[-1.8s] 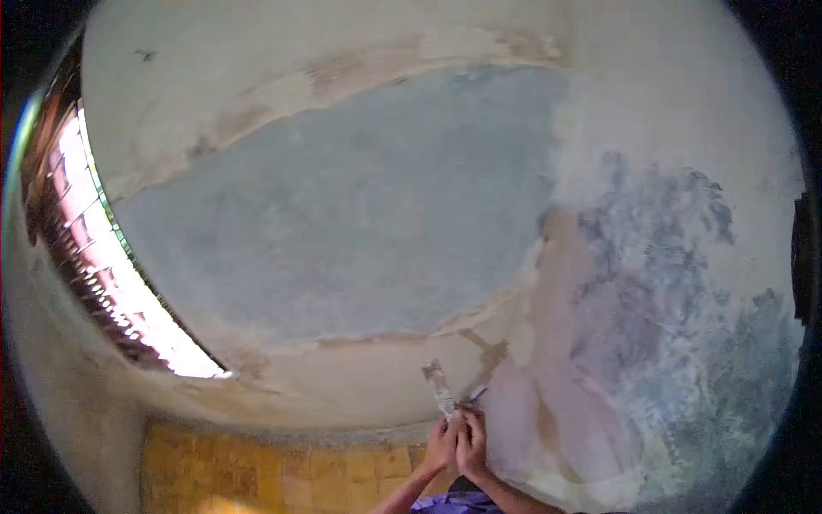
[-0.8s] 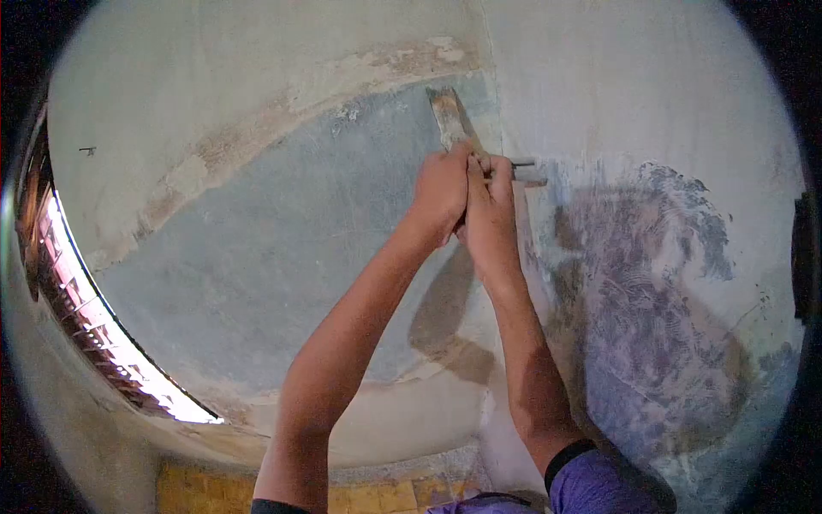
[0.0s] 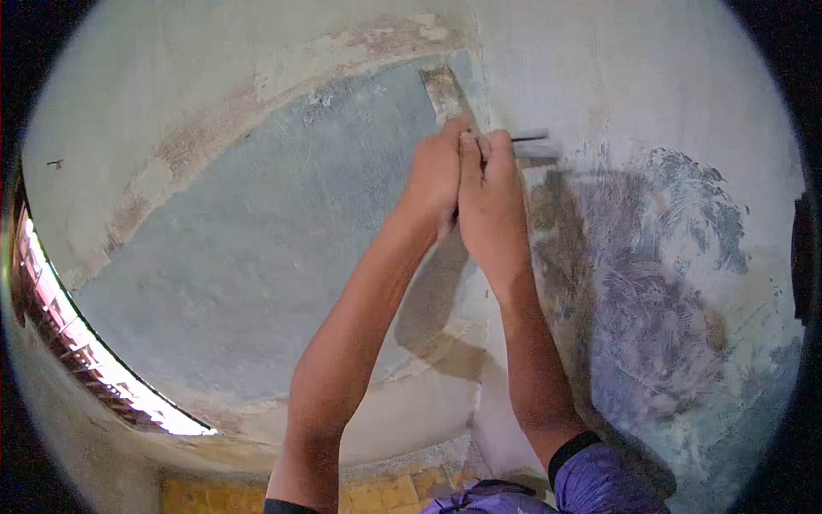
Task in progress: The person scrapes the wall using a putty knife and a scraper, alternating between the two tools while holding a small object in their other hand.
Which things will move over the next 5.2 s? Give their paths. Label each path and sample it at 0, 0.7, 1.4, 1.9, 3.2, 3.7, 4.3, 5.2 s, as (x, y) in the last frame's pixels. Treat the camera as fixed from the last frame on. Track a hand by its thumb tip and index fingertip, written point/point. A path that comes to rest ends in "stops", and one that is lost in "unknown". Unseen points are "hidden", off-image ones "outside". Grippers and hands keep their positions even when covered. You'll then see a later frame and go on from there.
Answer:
putty knife with paint-stained handle: (452, 118) (453, 109) (473, 100) (474, 107) (368, 491) (400, 473) (465, 174) (441, 91)
small silver two-pronged metal tool: (519, 137) (515, 137) (537, 125) (535, 139) (382, 484) (358, 512) (357, 509) (363, 501)
left hand: (473, 128)/(478, 131) (470, 126)/(469, 126) (482, 99)/(500, 131) (476, 110)/(490, 133) (371, 496)/(386, 496) outside/(352, 513) outside/(349, 511) (343, 507)/(353, 501)
right hand: (465, 134)/(476, 150) (469, 134)/(475, 147) (487, 119)/(493, 138) (483, 126)/(490, 147) outside/(375, 493) (396, 496)/(403, 483) (471, 207)/(480, 177) (446, 108)/(457, 84)

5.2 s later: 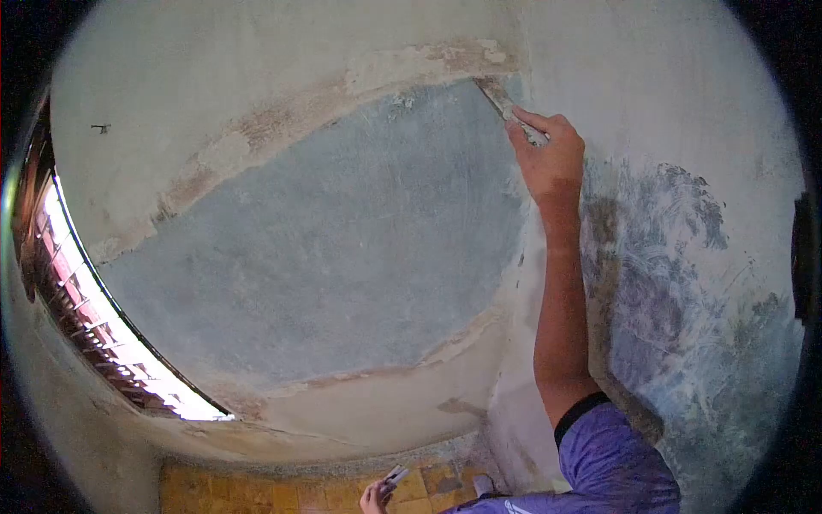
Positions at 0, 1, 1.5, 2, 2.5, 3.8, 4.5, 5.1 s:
putty knife with paint-stained handle: (510, 112) (508, 143) (512, 109) (515, 235) (487, 130) (467, 82) (479, 475) (438, 438)
small silver two-pronged metal tool: (393, 481) (389, 483) (386, 483) (391, 479) (389, 477) (346, 485) (330, 498) (334, 455)
left hand: (373, 486)/(382, 481) (371, 486)/(382, 482) (365, 488)/(376, 484) (372, 483)/(382, 478) (371, 482)/(380, 478) (330, 489)/(337, 486) (315, 498)/(325, 497) (316, 459)/(326, 458)
right hand: (513, 126)/(521, 108) (507, 170)/(515, 144) (517, 124)/(520, 121) (521, 252)/(526, 233) (484, 165)/(496, 132) (479, 96)/(490, 91) (473, 476)/(485, 470) (420, 438)/(429, 439)

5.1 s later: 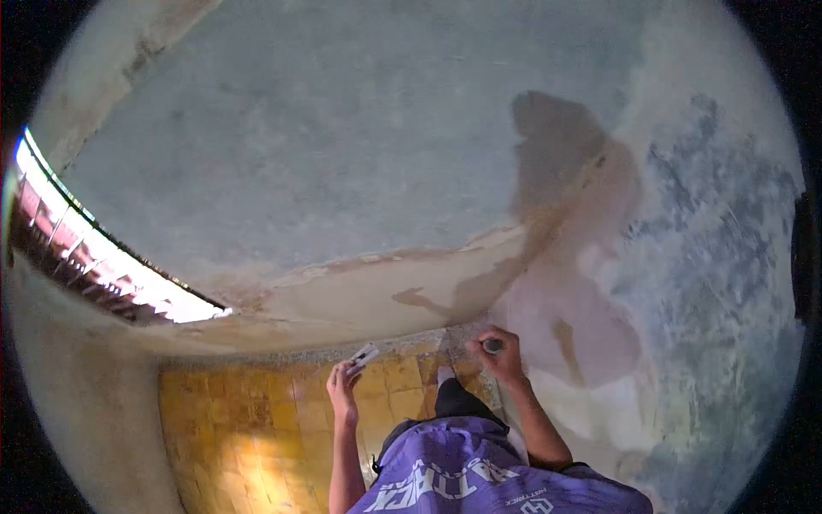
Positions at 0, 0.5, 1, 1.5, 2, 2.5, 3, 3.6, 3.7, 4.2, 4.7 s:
putty knife with paint-stained handle: (491, 344) (399, 277) (365, 288) (364, 288) (334, 322) (340, 303) (334, 318) (330, 316) (334, 300) (343, 308) (337, 299)
small silver two-pronged metal tool: (361, 360) (345, 387) (351, 389) (335, 380) (323, 379) (318, 374) (321, 375) (323, 379) (326, 380) (319, 372) (313, 368)
left hand: (341, 367)/(350, 363) (331, 398)/(339, 394) (340, 404)/(347, 398) (323, 391)/(329, 386) (310, 391)/(317, 386) (306, 386)/(313, 381) (310, 387)/(316, 383) (312, 390)/(314, 384) (313, 391)/(312, 385) (312, 386)/(311, 377) (312, 382)/(309, 373)
right hand: (470, 343)/(480, 345) (378, 300)/(396, 298) (350, 322)/(372, 318) (350, 324)/(363, 319) (323, 352)/(339, 350) (323, 300)/(337, 302) (322, 353)/(339, 348) (317, 344)/(335, 338) (314, 317)/(330, 315) (328, 330)/(339, 324) (320, 308)/(325, 306)

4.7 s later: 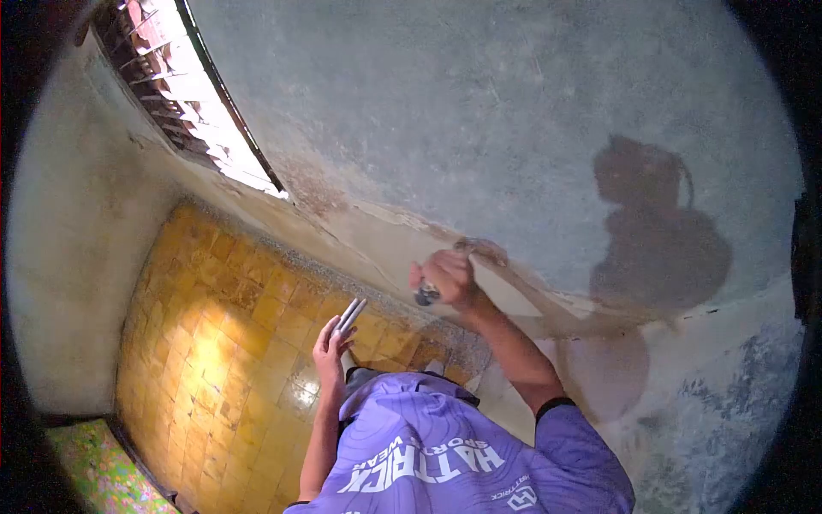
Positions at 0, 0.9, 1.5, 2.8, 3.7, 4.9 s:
putty knife with paint-stained handle: (438, 280) (467, 277) (451, 286) (447, 270) (433, 273) (408, 282)
right hand: (412, 277)/(420, 279) (436, 284)/(451, 299) (417, 308)/(426, 308) (414, 278)/(428, 287) (403, 281)/(414, 284) (371, 296)/(383, 302)

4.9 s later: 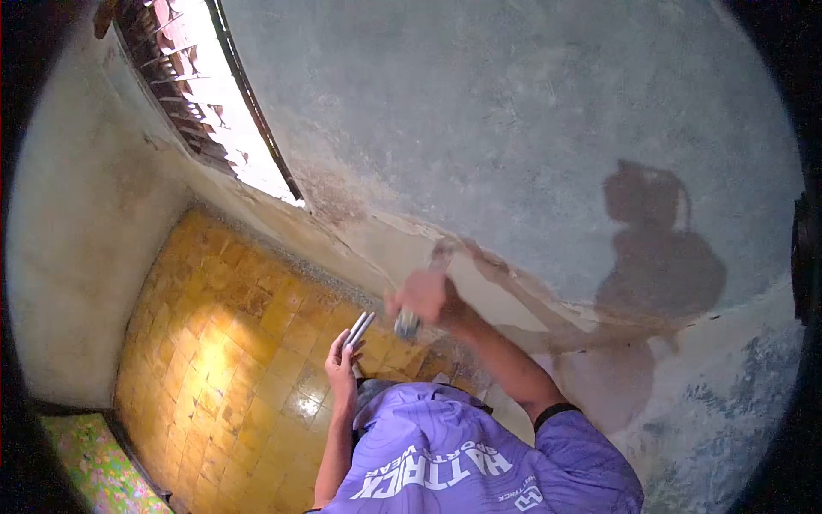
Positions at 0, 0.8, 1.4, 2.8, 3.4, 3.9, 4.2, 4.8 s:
putty knife with paint-stained handle: (428, 285) (411, 275) (406, 266) (399, 265) (404, 268) (421, 281) (423, 274) (430, 279)
small silver two-pronged metal tool: (360, 330) (353, 329) (351, 321) (339, 326) (341, 328) (351, 325) stops
left hand: (349, 345)/(348, 331) (343, 345)/(341, 331) (339, 337)/(338, 324) (329, 342)/(327, 329) (331, 344)/(330, 331) (341, 339)/(340, 326) stops
right hand: (392, 298)/(403, 304) (393, 285)/(397, 275) (375, 283)/(384, 285) (376, 273)/(380, 271) (384, 278)/(382, 270) (395, 299)/(396, 291) (397, 288)/(400, 285) (400, 291)/(412, 296)

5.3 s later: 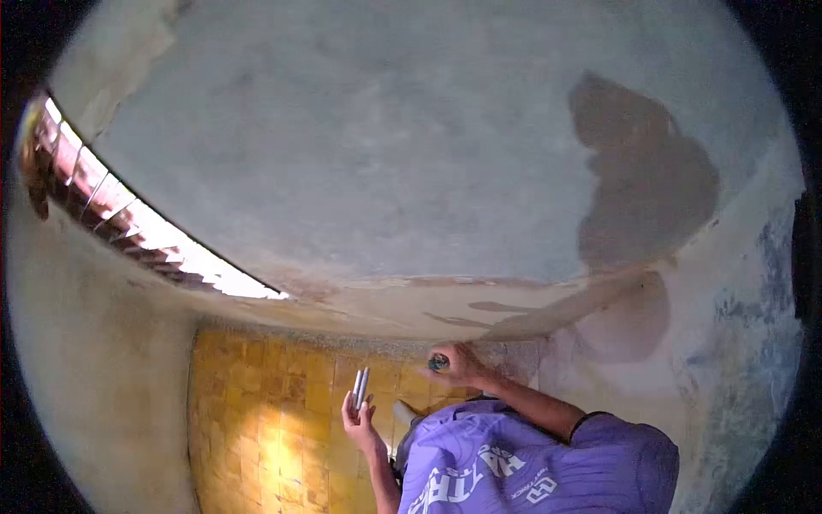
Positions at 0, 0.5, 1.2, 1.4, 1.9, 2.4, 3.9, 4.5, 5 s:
putty knife with paint-stained handle: (439, 360) (519, 348) (514, 307) (490, 361) (437, 405) (422, 420) (392, 308) (399, 323) (393, 305)
small silver two-pronged metal tool: (360, 388) (402, 349) (405, 402) (382, 413) (327, 453) (287, 438) (185, 237) (204, 235) (186, 225)
left hand: (364, 404)/(351, 393) (401, 367)/(390, 354) (409, 417)/(396, 407) (388, 430)/(374, 420) (329, 465)/(323, 457) (287, 452)/(283, 443) (236, 257)/(200, 241) (225, 243)/(197, 224) (223, 243)/(197, 224)
right hand: (426, 374)/(431, 360) (503, 355)/(512, 351) (497, 309)/(513, 318) (475, 358)/(485, 361) (421, 413)/(434, 411) (407, 421)/(417, 424) (409, 353)/(396, 335) (410, 389)/(397, 360) (411, 341)/(397, 321)

